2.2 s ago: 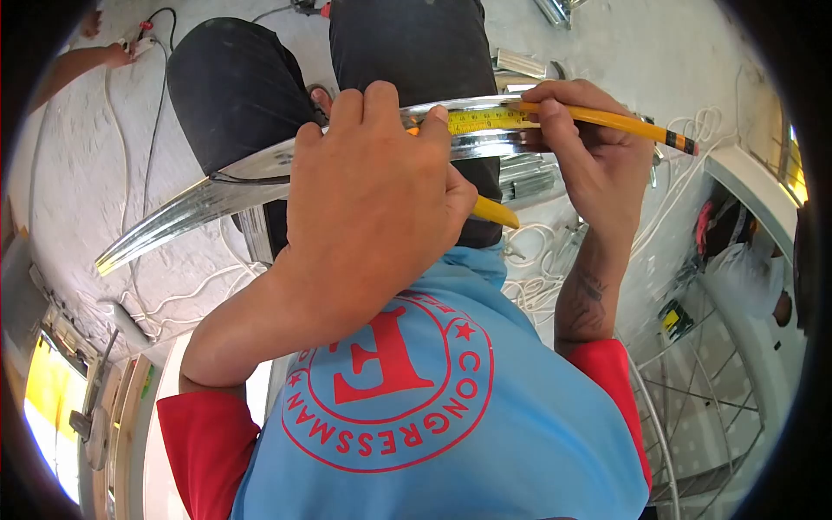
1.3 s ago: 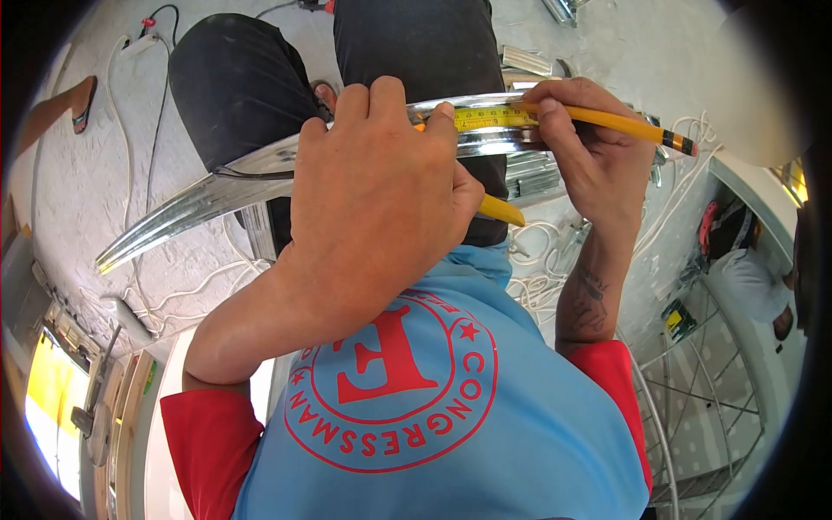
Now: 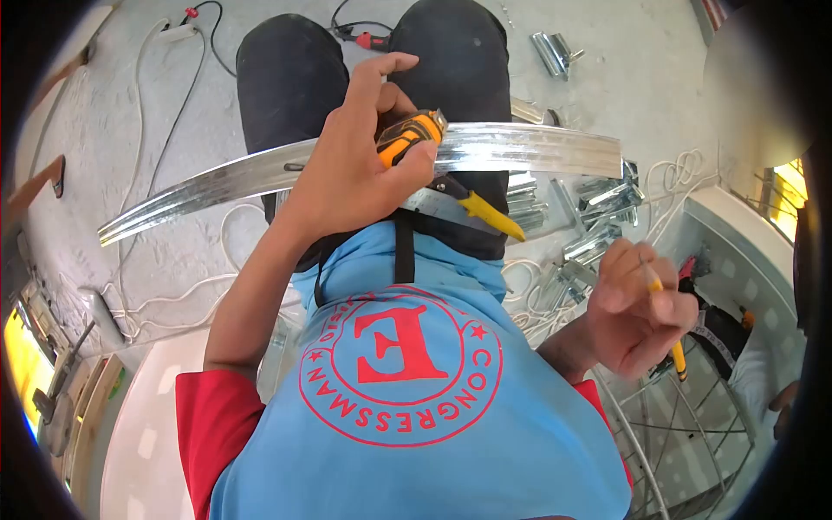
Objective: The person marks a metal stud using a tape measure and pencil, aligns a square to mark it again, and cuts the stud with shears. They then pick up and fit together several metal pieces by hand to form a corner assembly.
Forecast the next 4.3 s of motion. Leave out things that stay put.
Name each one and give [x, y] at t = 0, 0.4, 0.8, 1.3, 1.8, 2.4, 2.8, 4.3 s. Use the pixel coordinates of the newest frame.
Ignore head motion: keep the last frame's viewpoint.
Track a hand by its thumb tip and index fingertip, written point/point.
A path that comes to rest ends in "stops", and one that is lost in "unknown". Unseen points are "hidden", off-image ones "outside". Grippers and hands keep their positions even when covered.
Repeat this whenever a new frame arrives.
long shiny metal stud: [306, 162] [306, 162] [306, 162] [383, 81] [359, 57] [259, 117] [305, 100] [346, 105]
orange and black tape measure: [411, 138] [356, 248] [360, 249] [333, 251] stops
yellow pencil: [666, 318] [549, 281] [479, 260] [421, 244] [428, 234] stops
steel try square: [435, 208] [435, 208] [435, 208] [435, 208] [435, 208] [307, 191] [301, 237] [329, 27]
left hand: [428, 147]/[410, 57] [357, 272]/[357, 229] [373, 276]/[367, 236] [379, 130]/[363, 45] [393, 100]/outside [266, 219]/[225, 196] [240, 297]/[208, 253] [315, 96]/[326, 40]
right hand: [669, 354]/[654, 306] [478, 213]/[487, 189] [474, 204]/[490, 173] [440, 257]/[443, 224] [462, 199]/[479, 120] [440, 224]/[439, 123] [493, 68]/outside [474, 89]/[467, 33]

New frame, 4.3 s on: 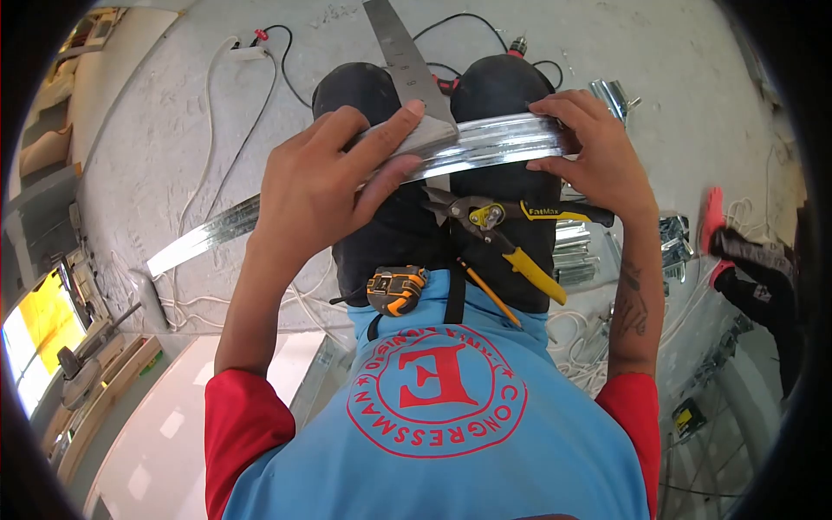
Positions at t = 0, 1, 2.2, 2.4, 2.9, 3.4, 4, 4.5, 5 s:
long shiny metal stud: [422, 156] [356, 169] [359, 168] [359, 168] [361, 169] [363, 172] [350, 172] stops
yellow pencil: [489, 292] [489, 292] [489, 292] [489, 292] [476, 275] [644, 273] [544, 172] [527, 191] [519, 199]
steel try square: [416, 88] [469, 118] stops
left hand: [404, 158]/[417, 108] [462, 201]/[485, 157] [466, 197]/[489, 142] [465, 198]/[488, 143] [465, 195]/[485, 144] [466, 197]/[488, 148] [458, 200]/[480, 149] stops
right hand: [541, 157]/[538, 104] [535, 150]/[526, 101] [532, 153]/[527, 106] [533, 153]/[528, 104] [493, 305]/[507, 304] [618, 249]/[621, 243] [528, 150]/[519, 132] [511, 167]/[508, 151] [505, 169]/[505, 150]

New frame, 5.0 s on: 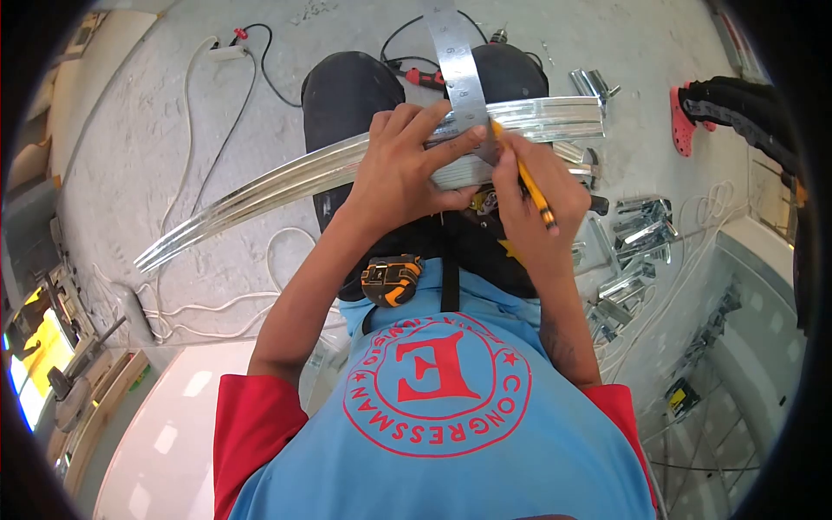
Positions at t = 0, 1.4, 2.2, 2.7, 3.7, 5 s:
long shiny metal stud: [351, 159] [361, 212] [361, 212] [490, 117] [640, 148] [637, 151]
yellow pencil: [525, 177] [501, 286] stops
steel try square: [468, 104] [249, 305] [420, 246] stops
yellow-handled metal shears: [485, 201] [498, 198] [631, 286] [582, 221] [590, 209] [591, 209]
left hand: [460, 185]/[484, 133] [175, 360]/[215, 304] [404, 189]/[361, 136] [517, 130]/[517, 56] [627, 166]/[605, 109] [636, 173]/[610, 120]
right hand: [511, 148]/[511, 130] [511, 257]/[545, 166] [585, 299]/[608, 267] [543, 276]/[583, 220] [551, 253]/[592, 206] [548, 249]/[579, 214]

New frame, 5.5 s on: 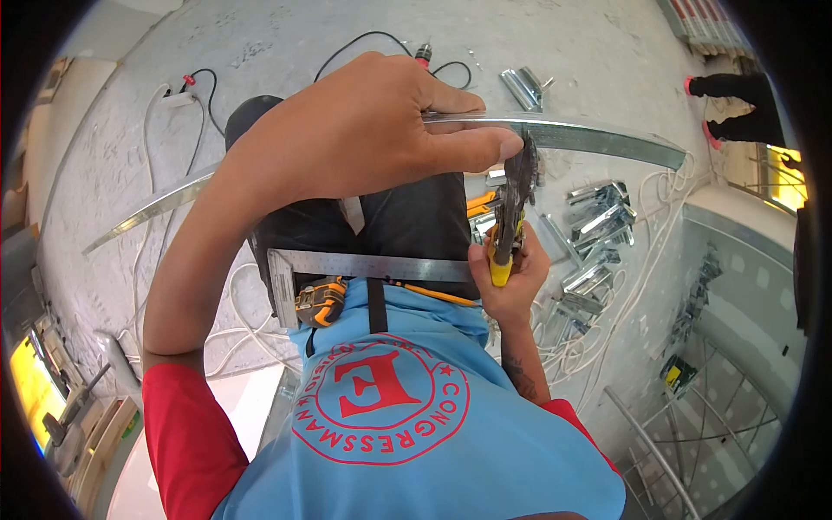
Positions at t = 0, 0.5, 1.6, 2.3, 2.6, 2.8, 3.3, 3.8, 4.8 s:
long shiny metal stud: [442, 123] [445, 145] [510, 69] [492, 98] [440, 133] [378, 128] [363, 103] [413, 58] [516, 35]
yellow-handled metal shears: [512, 201] [506, 220] [544, 181] [585, 164] [525, 200] [539, 216] [484, 198] [501, 178] [465, 177]
left hand: [491, 149]/[470, 116] [487, 182]/[469, 120] [551, 129]/[513, 59] outside/[509, 79] [491, 95]/[468, 102] [459, 93]/[440, 92] [321, 169]/[301, 113] [318, 120]/[289, 89] [386, 114]/[361, 101]
right hand: [474, 242]/[492, 235] [471, 242]/[488, 235] [506, 189]/[518, 193] [630, 177]/[643, 176] [571, 231]/[593, 204] [520, 268]/[538, 238] [457, 267]/[475, 216] [457, 256]/[470, 199] [417, 251]/[457, 166]

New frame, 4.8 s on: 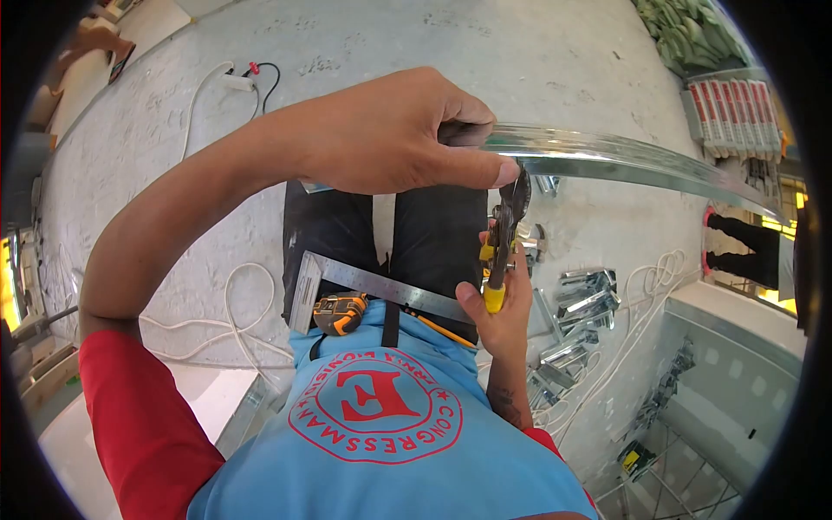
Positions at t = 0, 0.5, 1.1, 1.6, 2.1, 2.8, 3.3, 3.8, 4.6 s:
long shiny metal stud: [585, 153] [597, 167] [587, 166] [590, 186] [591, 185] [515, 104] [434, 85] [461, 103] [473, 140]
yellow-handled metal shears: [504, 234] [510, 241] [512, 247] [505, 258] [515, 259] [463, 206] [488, 228] [492, 236] [495, 254]
left hand: [499, 175]/[466, 156] [506, 187]/[483, 162] [490, 196]/[471, 166] [479, 219]/[447, 170] [488, 221]/[457, 176] [391, 122]/[393, 105] [392, 129]/[358, 95] [438, 152]/[402, 105] [440, 206]/[432, 165]
right hand: [458, 281]/[498, 225] [462, 280]/[501, 230] [474, 284]/[487, 273] [458, 291]/[487, 249] [473, 284]/[491, 273] [449, 255]/[465, 262] [458, 285]/[467, 252] [467, 296]/[489, 237] [472, 315]/[487, 259]

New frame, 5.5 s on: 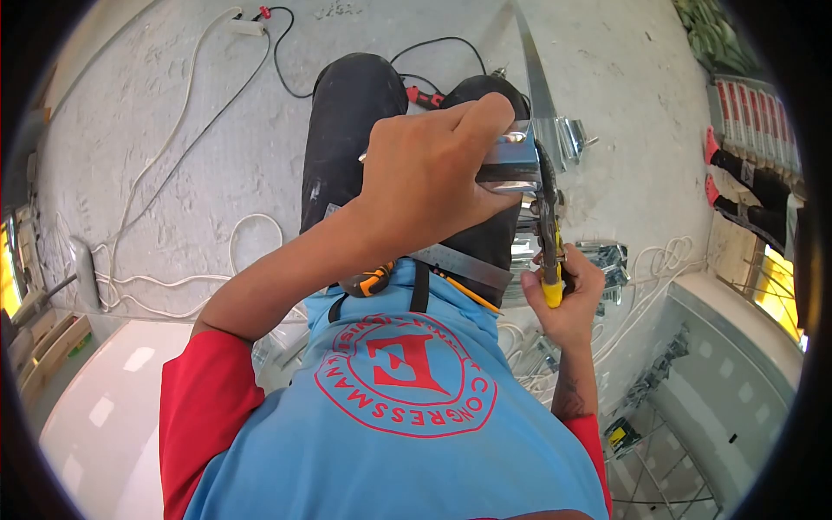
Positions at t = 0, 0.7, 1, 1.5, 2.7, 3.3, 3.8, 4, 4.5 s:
long shiny metal stud: [542, 104] [544, 115] [558, 112] [715, 138] [55, 234] [117, 275] [219, 255] [228, 280] hidden
steel try square: [442, 257] [442, 257] [442, 257] [442, 257] [442, 257] [442, 257] [442, 257] [442, 257] [487, 261]
yellow-handled metal shears: [549, 221] [535, 228] [521, 242] [646, 251] [531, 215] [559, 235] [580, 269] [591, 276] [443, 265]
left hand: [499, 174]/[500, 131] [498, 206]/[490, 160] [485, 212]/[536, 134] [631, 218]/[652, 130] unknown
right hand: [525, 272]/[540, 257] [519, 272]/[531, 270] [514, 281]/[531, 276] [559, 249]/[584, 220] [521, 215]/[540, 210] [547, 217]/[540, 219] [560, 260]/[559, 260] [562, 279]/[565, 272] [467, 302]/[481, 275]

